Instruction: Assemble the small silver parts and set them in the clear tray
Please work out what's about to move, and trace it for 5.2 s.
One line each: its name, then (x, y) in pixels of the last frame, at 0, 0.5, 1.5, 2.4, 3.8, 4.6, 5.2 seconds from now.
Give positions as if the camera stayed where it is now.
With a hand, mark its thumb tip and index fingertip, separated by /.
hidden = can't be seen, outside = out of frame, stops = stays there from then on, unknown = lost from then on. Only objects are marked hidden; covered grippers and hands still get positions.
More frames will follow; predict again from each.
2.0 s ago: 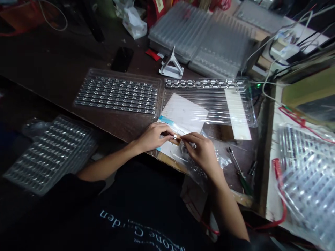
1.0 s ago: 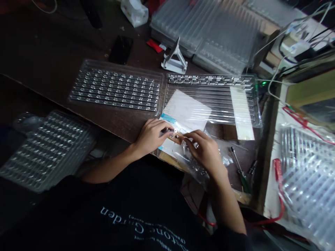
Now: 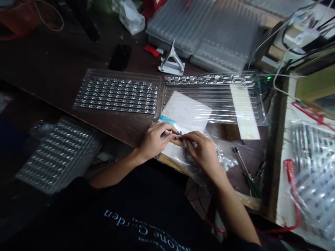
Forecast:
small silver metal piece: (178, 133) (156, 103) (174, 80) hidden hidden hidden hidden
small silver metal piece: hidden hidden hidden (193, 117) (168, 135) (181, 139) (179, 136)
left hand: (176, 134)/(175, 133) (155, 104)/(157, 101) (176, 84)/(177, 84) (191, 116)/(196, 116) (167, 136)/(168, 134) (181, 140)/(180, 139) (179, 136)/(178, 136)
right hand: (186, 139)/(180, 137) (182, 143)/(171, 139) (198, 153)/(194, 154) (203, 137)/(197, 137) (176, 142)/(172, 140) (189, 147)/(188, 148) (189, 138)/(183, 136)

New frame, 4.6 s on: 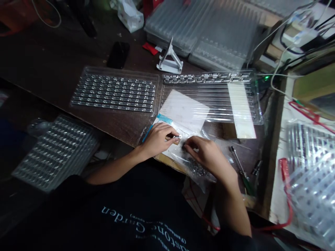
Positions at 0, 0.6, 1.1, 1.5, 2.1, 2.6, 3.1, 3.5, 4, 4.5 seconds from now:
small silver metal piece: (178, 137) (176, 134) (146, 84) (150, 78) hidden hidden hidden hidden hidden hidden
small silver metal piece: hidden hidden hidden hidden hidden hidden (171, 125) (171, 135) stops
left hand: (178, 138)/(177, 137) (176, 134)/(174, 134) (147, 86)/(150, 84) (151, 80)/(153, 79) (158, 79)/(159, 77) (169, 81)/(169, 78) (172, 123)/(173, 124) (170, 135)/(172, 133) (172, 137)/(172, 136) (170, 133)/(169, 134)
right hand: (186, 145)/(185, 146) (186, 136)/(180, 134) (176, 139)/(171, 138) (188, 138)/(179, 134) (191, 150)/(187, 152) (191, 144)/(186, 146) (196, 143)/(188, 143) (192, 140)/(184, 139) (185, 139)/(179, 139) (179, 137)/(174, 136)

